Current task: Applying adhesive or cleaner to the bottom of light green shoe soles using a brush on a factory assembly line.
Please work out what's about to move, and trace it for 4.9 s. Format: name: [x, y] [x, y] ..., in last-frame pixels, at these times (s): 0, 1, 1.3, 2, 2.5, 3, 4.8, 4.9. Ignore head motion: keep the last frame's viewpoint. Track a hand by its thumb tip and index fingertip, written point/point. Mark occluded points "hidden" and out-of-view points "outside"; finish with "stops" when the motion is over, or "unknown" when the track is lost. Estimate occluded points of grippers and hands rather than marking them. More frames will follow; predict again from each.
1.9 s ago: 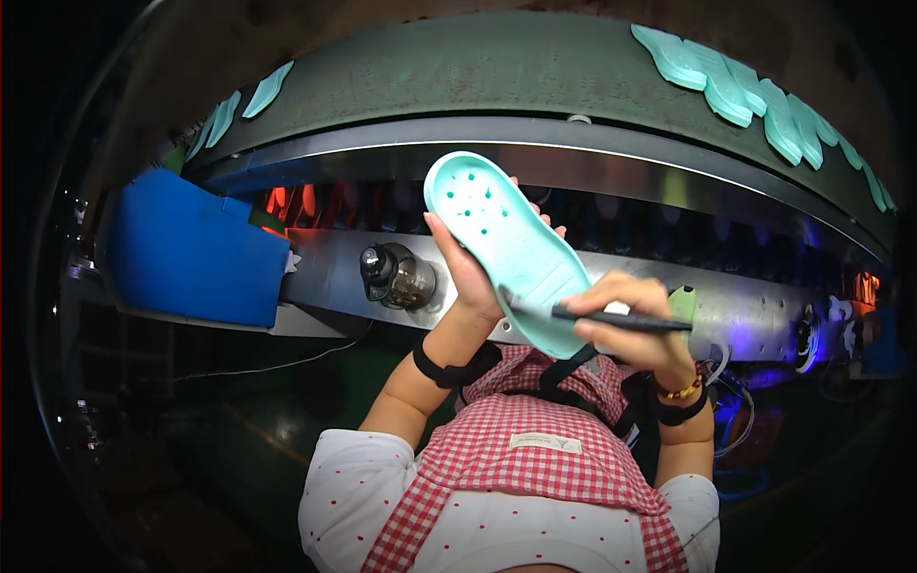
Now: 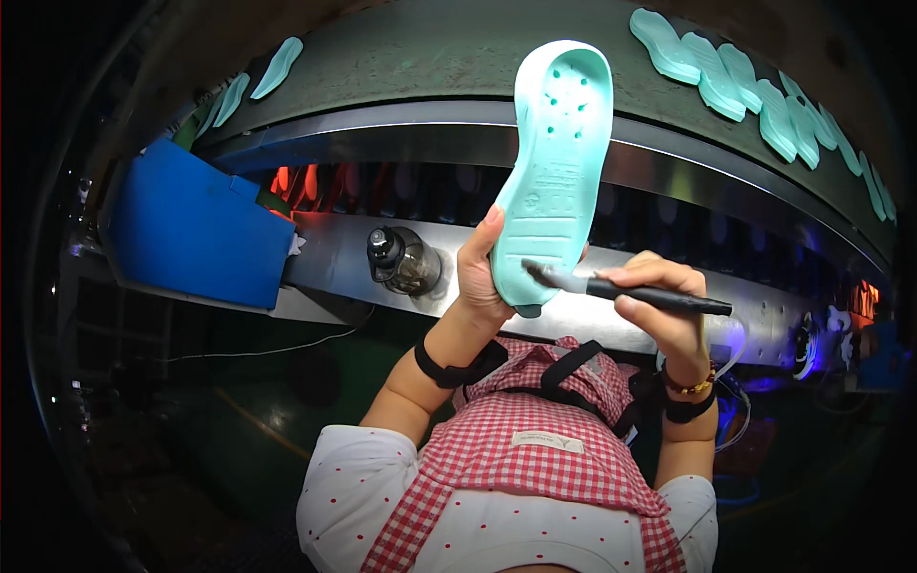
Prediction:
black-handled glue brush: [625, 292] [645, 323] [647, 299] [697, 233] [688, 274] [646, 260] hidden hidden
light green shoe sole: [552, 179] [605, 249] [596, 245] [611, 251] [362, 57] [294, 67] stops
left hand: [484, 201]/[550, 187] [565, 235]/[588, 229] [565, 234]/[584, 232] [569, 246]/[605, 246] [324, 93]/[358, 62] [523, 89]/[490, 69] [518, 94]/[512, 92] [515, 94]/[509, 92]
right hand: [611, 317]/[607, 294] [644, 332]/[625, 319] [657, 311]/[640, 295] [697, 245]/[697, 226] [709, 283]/[699, 263] [653, 252]/[643, 239] [511, 225]/[504, 214] [509, 226]/[502, 215]

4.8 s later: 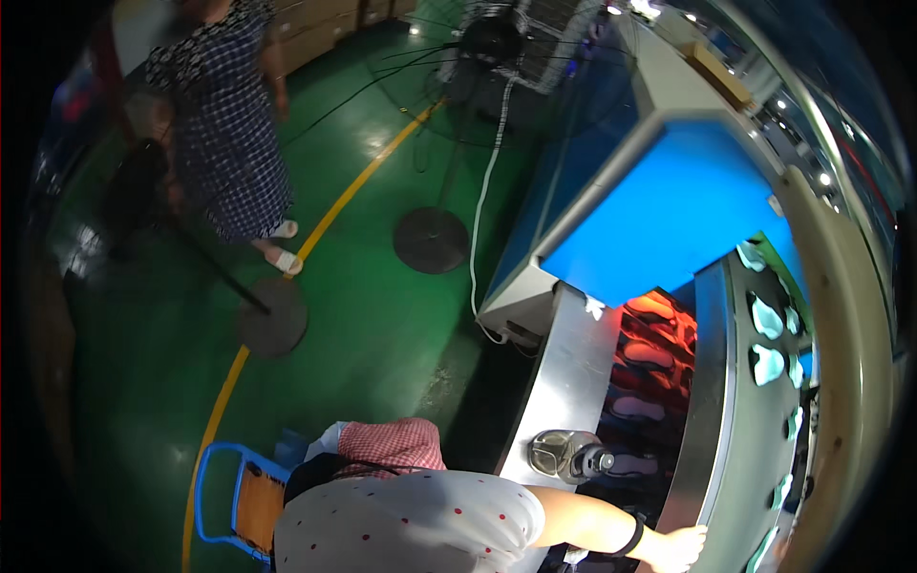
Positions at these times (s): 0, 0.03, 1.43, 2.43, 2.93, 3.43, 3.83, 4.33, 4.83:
left hand: [684, 557]/[687, 550] [685, 555]/[687, 548] [683, 546]/[692, 540] outside outside outside outside [605, 568]/outside [615, 548]/outside
right hand: [589, 547]/[596, 536] [589, 545]/[596, 535] outside outside outside outside outside outside outside

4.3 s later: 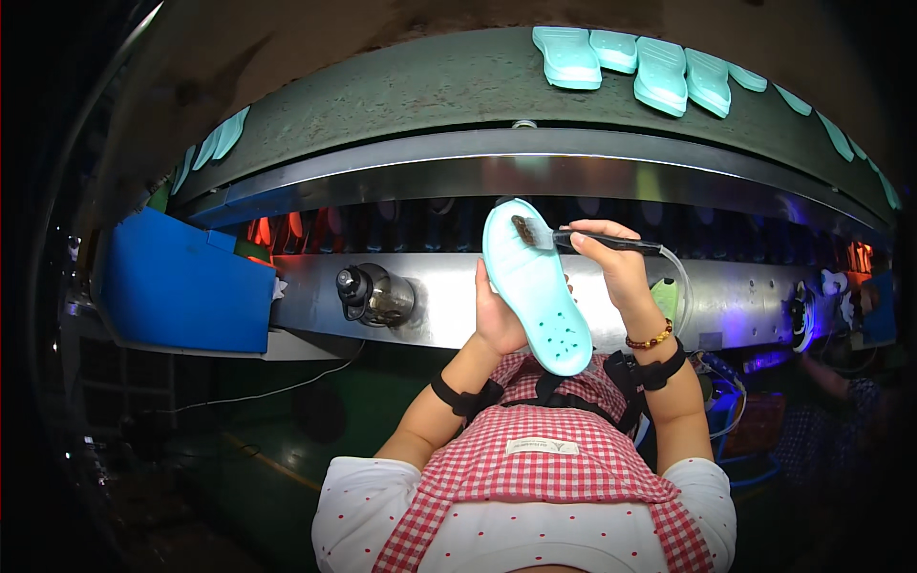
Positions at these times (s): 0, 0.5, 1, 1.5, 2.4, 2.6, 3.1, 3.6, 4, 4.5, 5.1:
black-handled glue brush: [585, 239] [574, 338] [589, 282] [578, 360] [583, 297] [588, 339] [596, 350] [629, 332] [619, 363] [571, 379] [595, 337]
light green shoe sole: [534, 285] [507, 279] [527, 298] [478, 263] [489, 203] [524, 218] [563, 288] [534, 290] [473, 282] [472, 280] [474, 268]
left hand: [479, 259]/[552, 252] [450, 255]/[513, 241] [469, 256]/[549, 251] [406, 258]/[488, 221] [440, 255]/[522, 215] [472, 257]/[526, 237] [519, 282]/[561, 276] [471, 275]/[520, 275] [409, 234]/[482, 213] [401, 254]/[485, 223] [385, 256]/[484, 204]
right hand: [576, 240]/[572, 225] [564, 344]/[558, 328] [577, 293]/[572, 273] [571, 376]/[563, 361] [592, 307]/[580, 287] [581, 356]/[569, 335] [599, 362]/[583, 349] [627, 347]/[616, 334] [610, 383]/[609, 363] [560, 381]/[551, 368] [586, 349]/[581, 329]

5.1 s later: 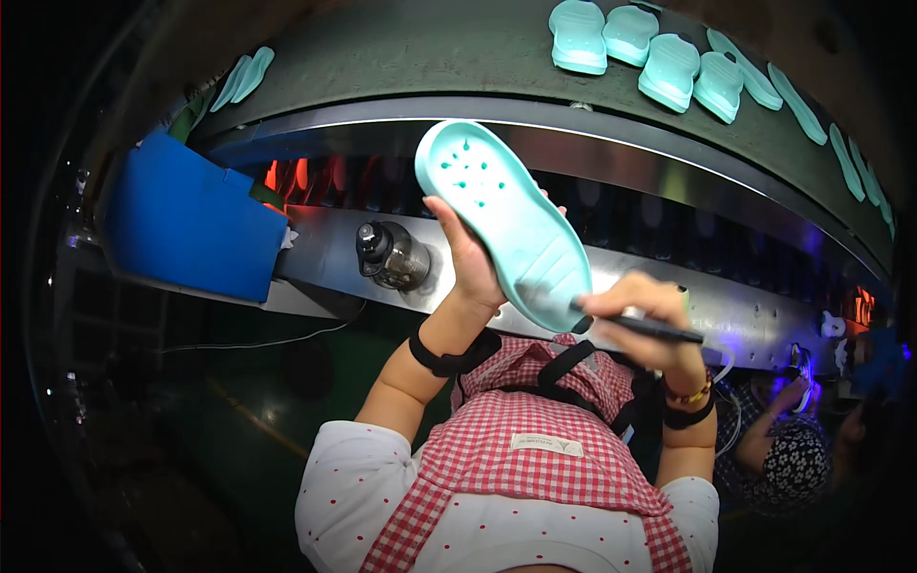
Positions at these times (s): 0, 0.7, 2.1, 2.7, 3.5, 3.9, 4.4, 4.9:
black-handled glue brush: [612, 315] [621, 286] [628, 366] [624, 331] [700, 298] [671, 308] [685, 319] [668, 319]
light green shoe sole: [506, 226] [526, 184] [599, 305] [597, 287] [453, 125] [270, 70] stops
light green shoe sole: [577, 37] [577, 37] [577, 37] [577, 37] [577, 37] [577, 37] [536, 59] [523, 218]
left hand: [416, 204]/[521, 171] [464, 201]/[531, 171] [572, 288]/[599, 284] [560, 275]/[597, 279] [374, 136]/[442, 114] [509, 34]/[501, 25] [587, 94]/[564, 80] [459, 228]/[536, 219]
right hand: [601, 326]/[599, 304] [625, 299]/[615, 277] [622, 380]/[610, 372] [623, 342]/[614, 323] [712, 313]/[709, 286] [675, 315]/[680, 294] [687, 328]/[691, 309] [678, 333]/[678, 306]

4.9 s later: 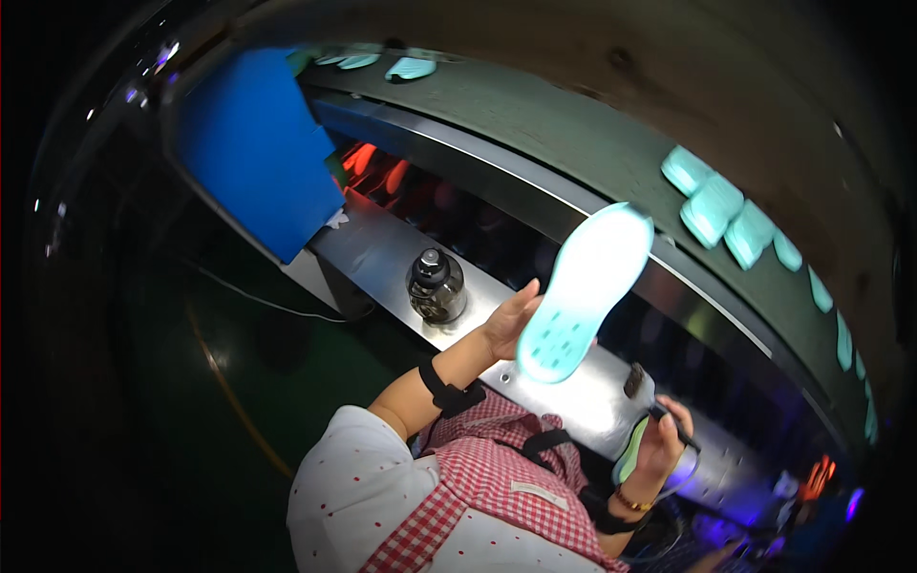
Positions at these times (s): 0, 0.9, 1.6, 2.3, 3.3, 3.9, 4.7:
black-handled glue brush: [661, 411] [608, 427] [651, 428] [650, 405] [661, 432] [655, 459] [656, 412]
light green shoe sole: [586, 292] [565, 338] [581, 328] [599, 293] [620, 373] [583, 334] [574, 348]
left hand: [536, 279]/[592, 297] [539, 291]/[595, 313] [547, 281]/[616, 303] [558, 274]/[628, 290] [599, 347]/[610, 366] [558, 285]/[592, 296] [535, 273]/[610, 301]
right hand: [665, 424]/[671, 404] [599, 424]/[604, 410] [626, 433]/[633, 414] [651, 411]/[652, 396] [646, 450]/[646, 437] [636, 466]/[643, 453] [629, 425]/[636, 405]

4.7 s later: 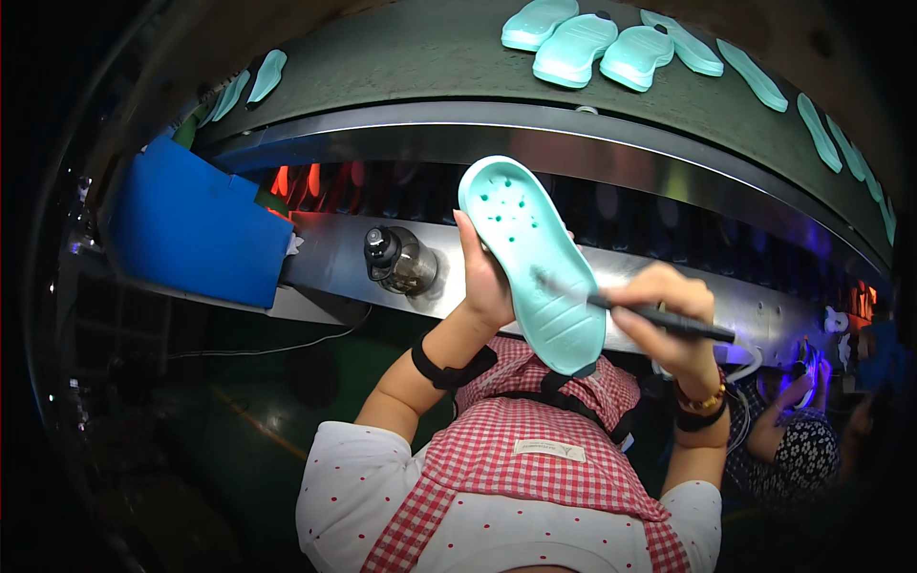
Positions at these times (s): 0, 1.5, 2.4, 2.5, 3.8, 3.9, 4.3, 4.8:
black-handled glue brush: [633, 308] [618, 312] [619, 392] [624, 393] [673, 326] [652, 338] [628, 339] [628, 340]
light green shoe sole: [533, 266] [561, 190] [600, 296] [599, 298] [506, 160] [398, 81] [269, 92] [269, 92]
left hand: [445, 212]/[542, 204] [486, 223]/[556, 205] [562, 294]/[591, 284] [562, 298]/[589, 288] [416, 175]/[472, 159] [319, 128]/[367, 87] [633, 332]/[636, 323] [630, 334]/[634, 322]
right hand: [608, 333]/[604, 309] [614, 327]/[609, 304] [611, 393]/[598, 388] [615, 395]/[599, 392] [689, 342]/[675, 317] [659, 346]/[654, 314] [629, 320]/[633, 285] [629, 321]/[630, 288]

